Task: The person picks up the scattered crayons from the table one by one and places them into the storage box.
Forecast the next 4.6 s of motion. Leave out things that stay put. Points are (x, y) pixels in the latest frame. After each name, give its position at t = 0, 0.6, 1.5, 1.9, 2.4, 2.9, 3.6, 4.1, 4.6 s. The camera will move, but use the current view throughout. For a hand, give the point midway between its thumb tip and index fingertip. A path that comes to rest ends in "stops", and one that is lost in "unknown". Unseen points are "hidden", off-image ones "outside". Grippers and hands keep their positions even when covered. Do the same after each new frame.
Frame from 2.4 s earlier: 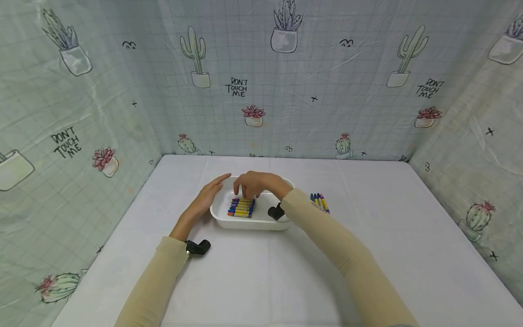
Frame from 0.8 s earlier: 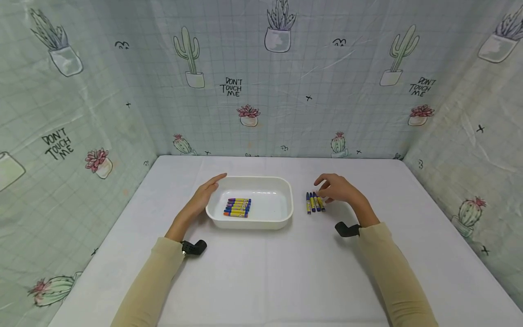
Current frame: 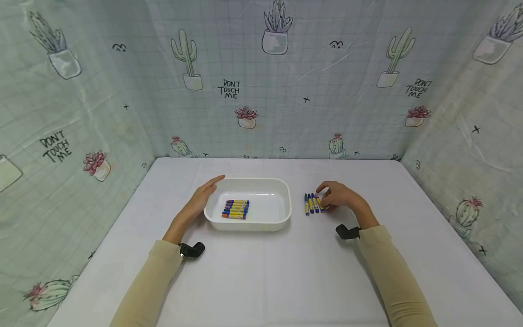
pink crayon with yellow wrapper: (320, 203) (319, 202) (315, 197) (306, 187) (285, 179) (262, 179) (241, 195) (239, 198) (238, 198)
right hand: (317, 199) (316, 201) (311, 194) (302, 185) (280, 177) (254, 178) (237, 193) (234, 196) (231, 198)

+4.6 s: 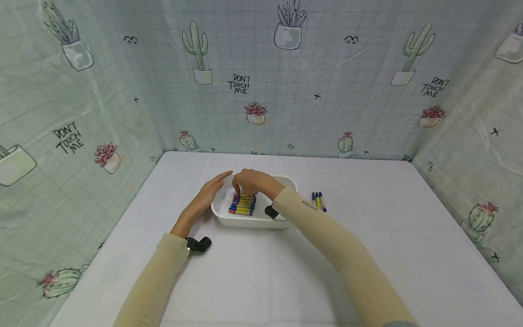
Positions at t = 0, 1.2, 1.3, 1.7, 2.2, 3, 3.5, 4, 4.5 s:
right hand: (239, 195) (246, 191) (248, 189) (262, 181) (288, 176) (319, 191) (320, 198) stops

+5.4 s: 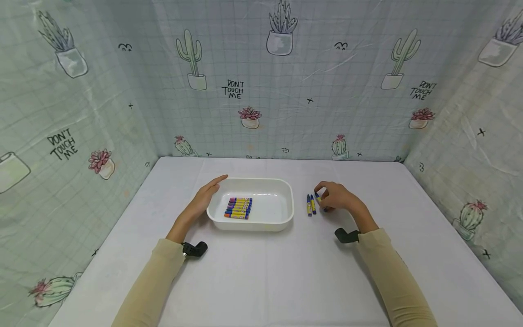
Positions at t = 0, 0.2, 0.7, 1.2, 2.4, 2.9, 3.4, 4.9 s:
black crayon with yellow wrapper: (320, 202) (321, 200) (319, 197) (310, 192) (269, 193) (266, 198) (265, 203) (266, 205)
right hand: (316, 199) (316, 198) (314, 195) (305, 189) (261, 193) (258, 197) (261, 201) (280, 189)

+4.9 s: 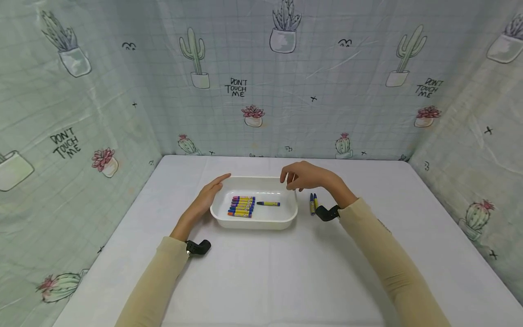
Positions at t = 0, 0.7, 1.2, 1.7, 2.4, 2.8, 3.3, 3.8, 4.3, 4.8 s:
dark blue crayon with yellow wrapper: (316, 202) (316, 202) (317, 204) (317, 204) (319, 204) (320, 203) (319, 202) (319, 198) (318, 194) (312, 182)
right hand: (283, 188) (311, 193) (314, 198) (313, 200) (314, 201) (316, 201) (317, 202) (317, 197) (316, 193) (310, 182)

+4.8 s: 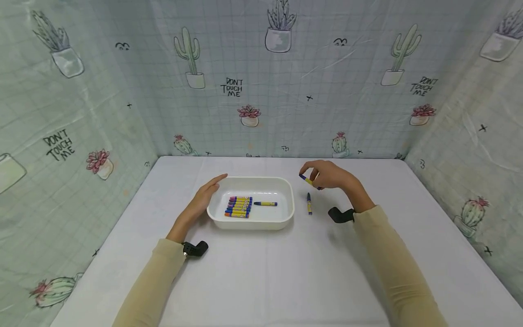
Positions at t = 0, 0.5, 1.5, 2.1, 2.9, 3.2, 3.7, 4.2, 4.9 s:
dark blue crayon with yellow wrapper: (309, 181) (292, 173) (262, 194) (266, 200) stops
right hand: (306, 180) (288, 173) (258, 194) (263, 200) (261, 202) (260, 203) (259, 197) (276, 176) (310, 182)

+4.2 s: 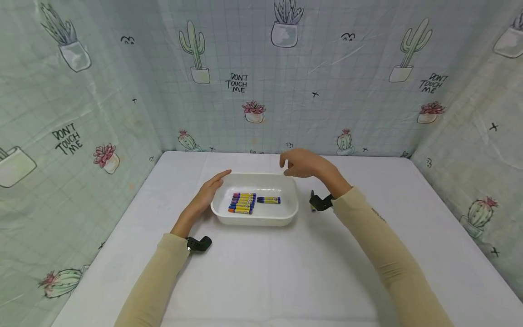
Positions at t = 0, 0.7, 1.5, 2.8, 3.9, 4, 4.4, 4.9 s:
teal crayon with yellow wrapper: (313, 202) (313, 202) (313, 202) (318, 199) (315, 193) (314, 191) (310, 187) (290, 176)
right hand: (281, 173) (315, 180) (315, 191) (315, 199) (313, 192) (312, 191) (307, 186) (288, 177)

